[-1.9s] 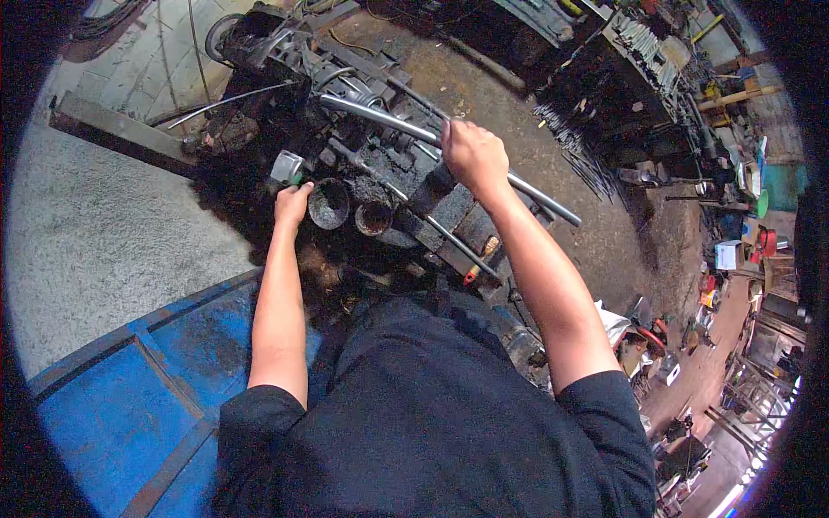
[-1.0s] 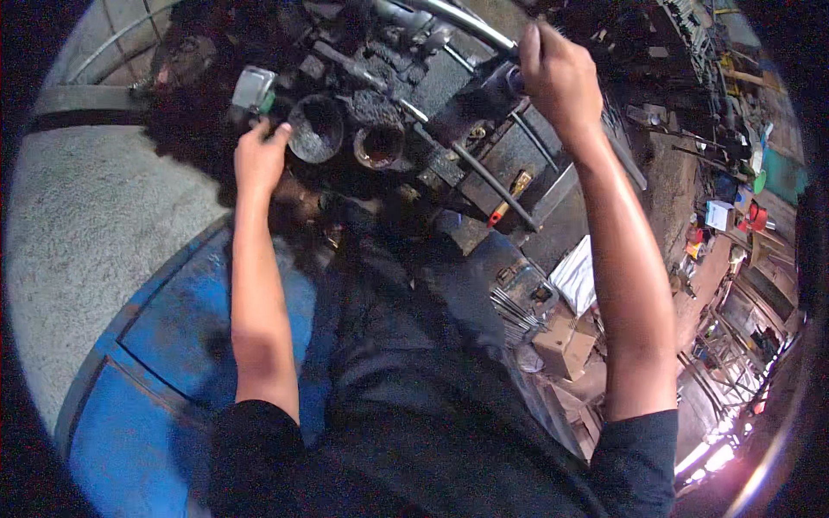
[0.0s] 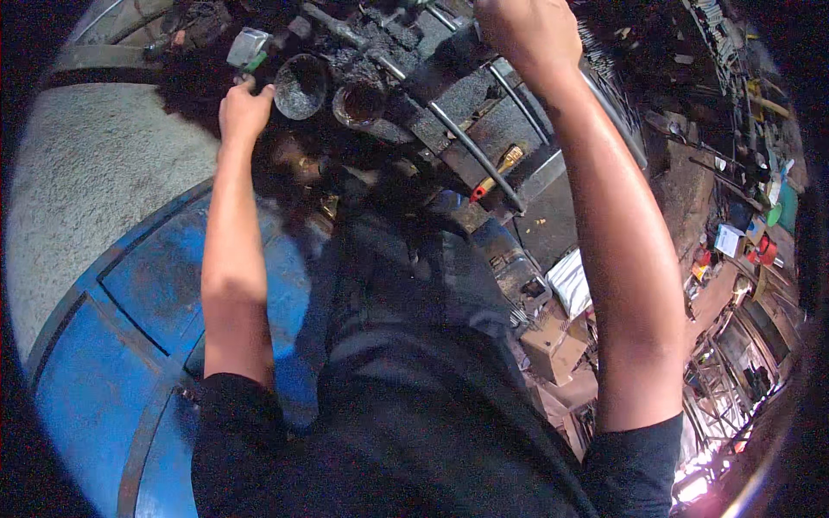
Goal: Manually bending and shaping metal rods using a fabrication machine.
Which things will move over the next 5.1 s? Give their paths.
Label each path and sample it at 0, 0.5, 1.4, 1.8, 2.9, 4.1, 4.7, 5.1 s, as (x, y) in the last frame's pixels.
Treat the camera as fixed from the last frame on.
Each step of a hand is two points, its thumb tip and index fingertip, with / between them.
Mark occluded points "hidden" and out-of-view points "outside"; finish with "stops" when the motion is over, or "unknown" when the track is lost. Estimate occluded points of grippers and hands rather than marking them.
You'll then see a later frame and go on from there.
long thick steel bar: (525, 19) (507, 5) (492, 6) (490, 0) outside stops

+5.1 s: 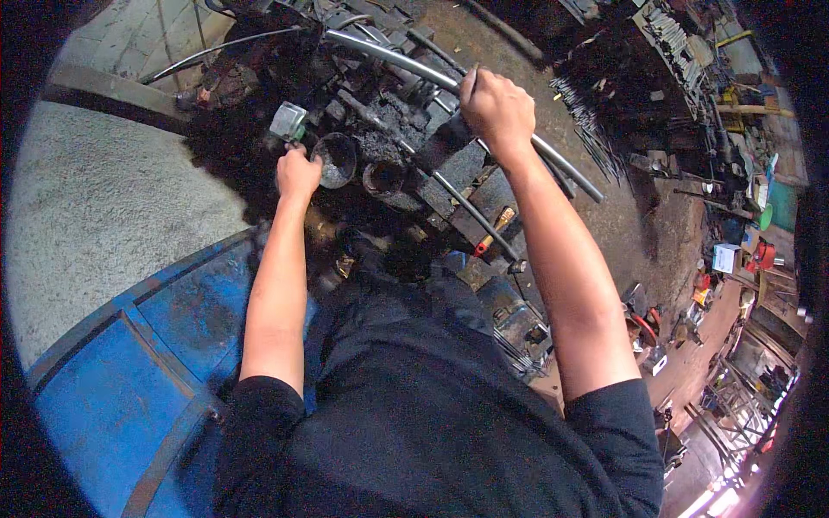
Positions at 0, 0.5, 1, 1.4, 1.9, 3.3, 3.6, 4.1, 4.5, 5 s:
long thick steel bar: (474, 96) (474, 96) (475, 96) (473, 94) (470, 85) (459, 85) stops
green lever handle: (298, 133) (296, 137) (298, 141) (298, 143) (301, 149) stops
thin metal rod: (220, 47) (220, 47) (220, 47) (220, 47) (220, 47) (236, 47) (243, 13) (240, 11) (233, 13) (247, 25)
left hand: (317, 156)/(306, 154) (296, 147)/(288, 141) (293, 154)/(289, 154) (294, 158)/(289, 155) (299, 174)/(298, 175) (227, 42)/(229, 39) (205, 19)/(203, 6) outside outside outside
right hand: (472, 75)/(481, 90) (473, 75)/(482, 89) (470, 75)/(480, 89) (470, 75)/(480, 88) (476, 72)/(485, 85) (256, 32)/(243, 44) outside (238, 10)/(250, 10) (232, 11)/(244, 12) (243, 29)/(247, 34)

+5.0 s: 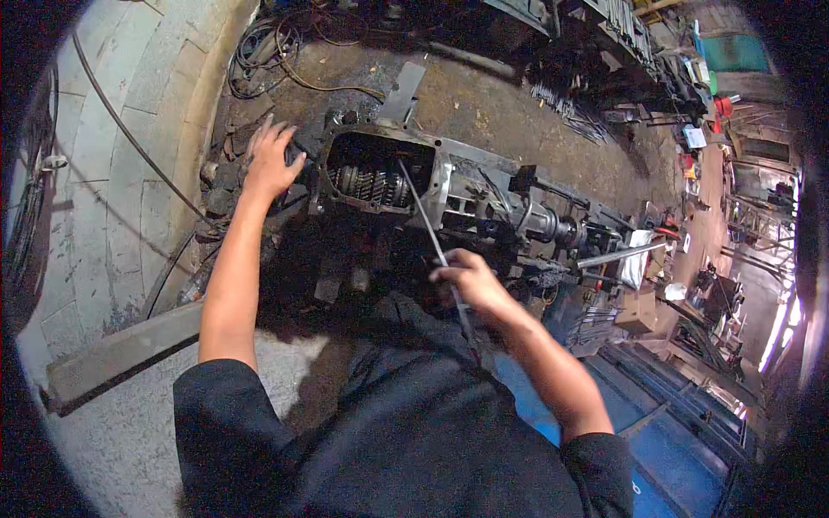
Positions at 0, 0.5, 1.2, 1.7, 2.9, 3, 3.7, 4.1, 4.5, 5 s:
long thick steel bar: (623, 253) (623, 253) (623, 253) (623, 253) (623, 253) (623, 253) (619, 251) (602, 225) (600, 224) (608, 233)
thin metal rod: (440, 256) (456, 199) (452, 188) (440, 192) (522, 313) (522, 313) (507, 318) stops
left hand: (300, 155)/(292, 125) (294, 143)/(291, 114) (298, 144)/(290, 113) (298, 149)/(288, 119) (485, 265)/(493, 251) (490, 270)/(498, 257) (492, 301)/(487, 274) (476, 317)/(462, 308) (453, 299)/(464, 303) (490, 314)/(473, 314)
right hand: (441, 264)/(436, 262) (484, 214)/(486, 220) (472, 200)/(474, 204) (462, 209)/(465, 212) (514, 307)/(509, 307) (513, 306)/(507, 306) (616, 246)/(615, 236) (619, 225)/(615, 217) (618, 226)/(613, 220) (621, 229)/(614, 226)

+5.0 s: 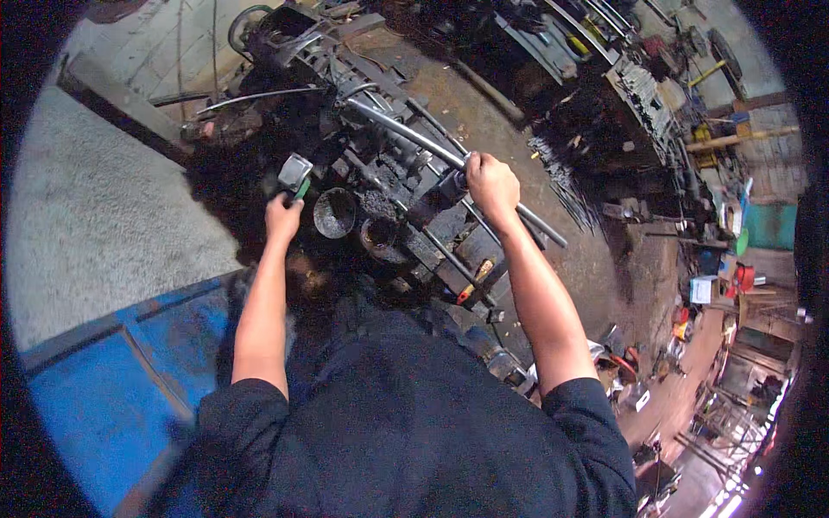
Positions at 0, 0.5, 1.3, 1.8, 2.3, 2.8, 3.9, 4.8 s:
left hand: (301, 197)/(290, 192) (315, 210)/(300, 197) (327, 204)/(310, 195) (330, 200)/(310, 192) (331, 203)/(311, 195) (331, 202)/(313, 196) (335, 204)/(316, 201) (335, 207)/(316, 205)

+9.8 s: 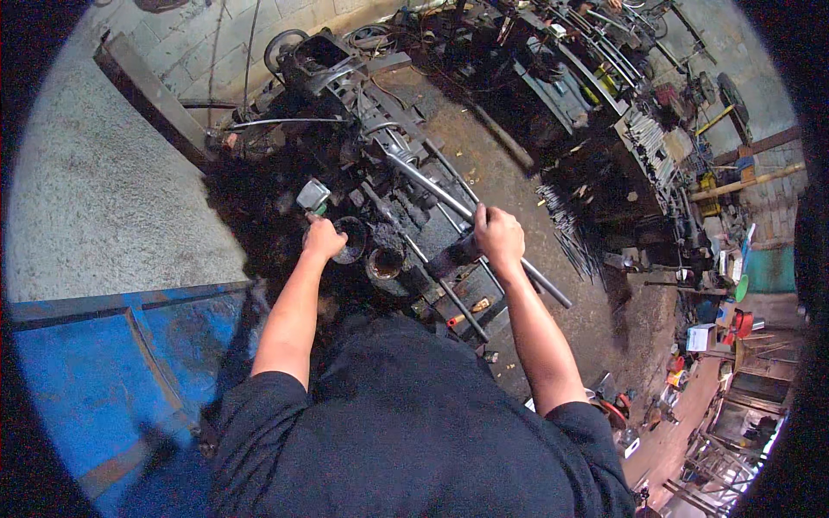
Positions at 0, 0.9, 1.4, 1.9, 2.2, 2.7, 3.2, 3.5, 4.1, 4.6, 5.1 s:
long thick steel bar: (482, 221) (484, 226) (484, 227) (486, 225) (487, 227) (486, 229) (486, 230) (487, 231) (487, 233) (486, 230) (492, 241)
left hand: (343, 235)/(328, 233) (342, 237)/(318, 223) (340, 234)/(325, 232) (332, 233)/(326, 233) (335, 231)/(327, 232) (339, 233)/(327, 233) (339, 233)/(327, 232) (339, 233)/(326, 232) (337, 234)/(324, 232) (327, 256)/(316, 253) (319, 215)/(312, 213)
right hand: (482, 206)/(491, 221) (485, 211)/(493, 222) (486, 212)/(493, 223) (487, 212)/(494, 224) (488, 212)/(494, 224) (489, 215)/(496, 226) (488, 216)/(496, 227) (489, 217)/(498, 228) (491, 218)/(498, 229) (488, 224)/(501, 234) (498, 254)/(511, 263)

